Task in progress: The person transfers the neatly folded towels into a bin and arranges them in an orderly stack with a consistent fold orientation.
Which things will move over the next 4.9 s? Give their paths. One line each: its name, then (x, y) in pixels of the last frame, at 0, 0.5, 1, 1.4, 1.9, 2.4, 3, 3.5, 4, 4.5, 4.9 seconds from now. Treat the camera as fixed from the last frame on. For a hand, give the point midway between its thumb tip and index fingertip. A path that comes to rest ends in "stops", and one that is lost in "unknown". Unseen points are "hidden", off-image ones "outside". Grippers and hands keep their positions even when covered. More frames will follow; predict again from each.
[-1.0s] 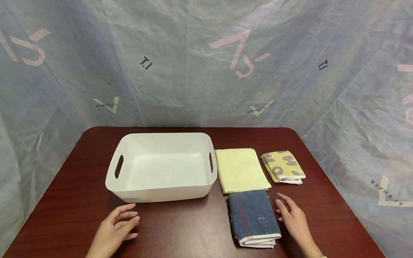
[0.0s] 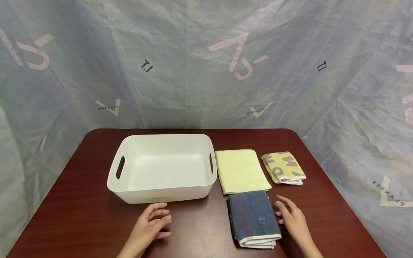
left hand: (169, 210) (187, 209) (198, 206) (206, 208) (219, 208) (227, 209) (234, 208) (236, 208) stops
right hand: (277, 199) (276, 199) (277, 200) (276, 200) (275, 200) (273, 201) (269, 202) (268, 205) (268, 205) stops

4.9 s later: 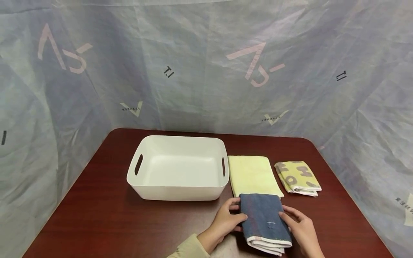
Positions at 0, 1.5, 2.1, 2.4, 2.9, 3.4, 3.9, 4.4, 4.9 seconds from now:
folded blue towel with white trim: (265, 220) (267, 216) (269, 214) (269, 214) (269, 212) (269, 210) (268, 209) stops
left hand: (245, 209) (247, 205) (248, 202) (249, 202) (249, 200) (248, 198) (247, 196) stops
right hand: (281, 210) (284, 206) (287, 203) (287, 202) (286, 201) (288, 199) (287, 198) (286, 196) (288, 194)

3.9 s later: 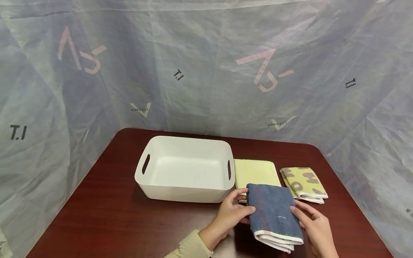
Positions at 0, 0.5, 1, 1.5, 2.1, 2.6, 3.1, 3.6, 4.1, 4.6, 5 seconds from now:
folded blue towel with white trim: (274, 213) (274, 211) (275, 210) (274, 209) (274, 207) (275, 207) (275, 204) (276, 203) (275, 201) (274, 198) (274, 197)
left hand: (253, 200) (253, 199) (254, 197) (253, 196) (253, 193) (254, 193) (253, 190) (253, 188) (253, 186) (252, 184) (252, 182)
right hand: (293, 204) (292, 201) (293, 199) (292, 199) (296, 199) (296, 197) (295, 193) (296, 192) (298, 191) (296, 190) (296, 188)

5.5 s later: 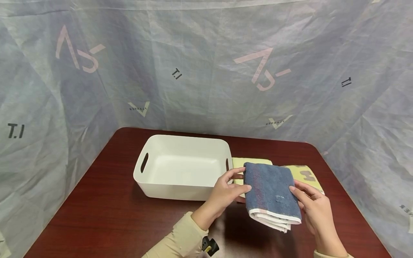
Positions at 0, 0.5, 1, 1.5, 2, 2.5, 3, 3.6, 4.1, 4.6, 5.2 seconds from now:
folded blue towel with white trim: (271, 193) (271, 191) (270, 189) (270, 188) (268, 185) (266, 181) (263, 179) (262, 177) (261, 176) (259, 174) (257, 171)
left hand: (250, 179) (249, 177) (249, 175) (249, 174) (246, 172) (244, 168) (242, 165) (240, 163) (239, 162) (236, 160) (234, 157)
right hand: (293, 184) (292, 183) (292, 181) (292, 180) (291, 178) (287, 172) (285, 169) (284, 168) (282, 168) (280, 166) (277, 162)

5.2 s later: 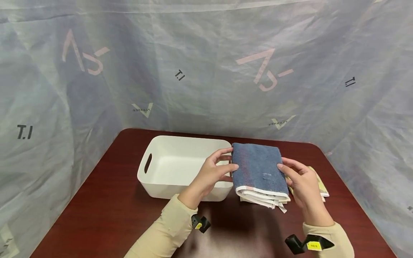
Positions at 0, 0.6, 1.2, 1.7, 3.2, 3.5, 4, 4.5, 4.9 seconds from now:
folded blue towel with white trim: (259, 172) (257, 170) (253, 168) (249, 165) (244, 161) (241, 160) (239, 159) (236, 159) (233, 156)
left hand: (236, 158) (234, 156) (231, 154) (227, 151) (221, 148) (220, 147) (218, 147) (214, 147) (212, 145)
right hand: (280, 162) (278, 161) (275, 159) (271, 156) (264, 153) (262, 151) (260, 151) (256, 150) (253, 149)

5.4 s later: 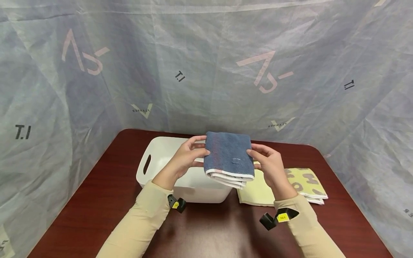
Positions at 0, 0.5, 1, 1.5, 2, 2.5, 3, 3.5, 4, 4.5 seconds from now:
folded blue towel with white trim: (229, 156) (225, 154) (224, 153) (221, 151) (216, 149) (213, 148) (210, 148) (207, 147) (204, 147) (201, 148)
left hand: (208, 145) (205, 143) (203, 141) (201, 139) (197, 138) (194, 138) (191, 137) (188, 138) (187, 139) (183, 141)
right hand: (249, 149) (245, 146) (245, 145) (241, 144) (237, 143) (233, 143) (229, 142) (226, 141) (223, 140) (219, 141)

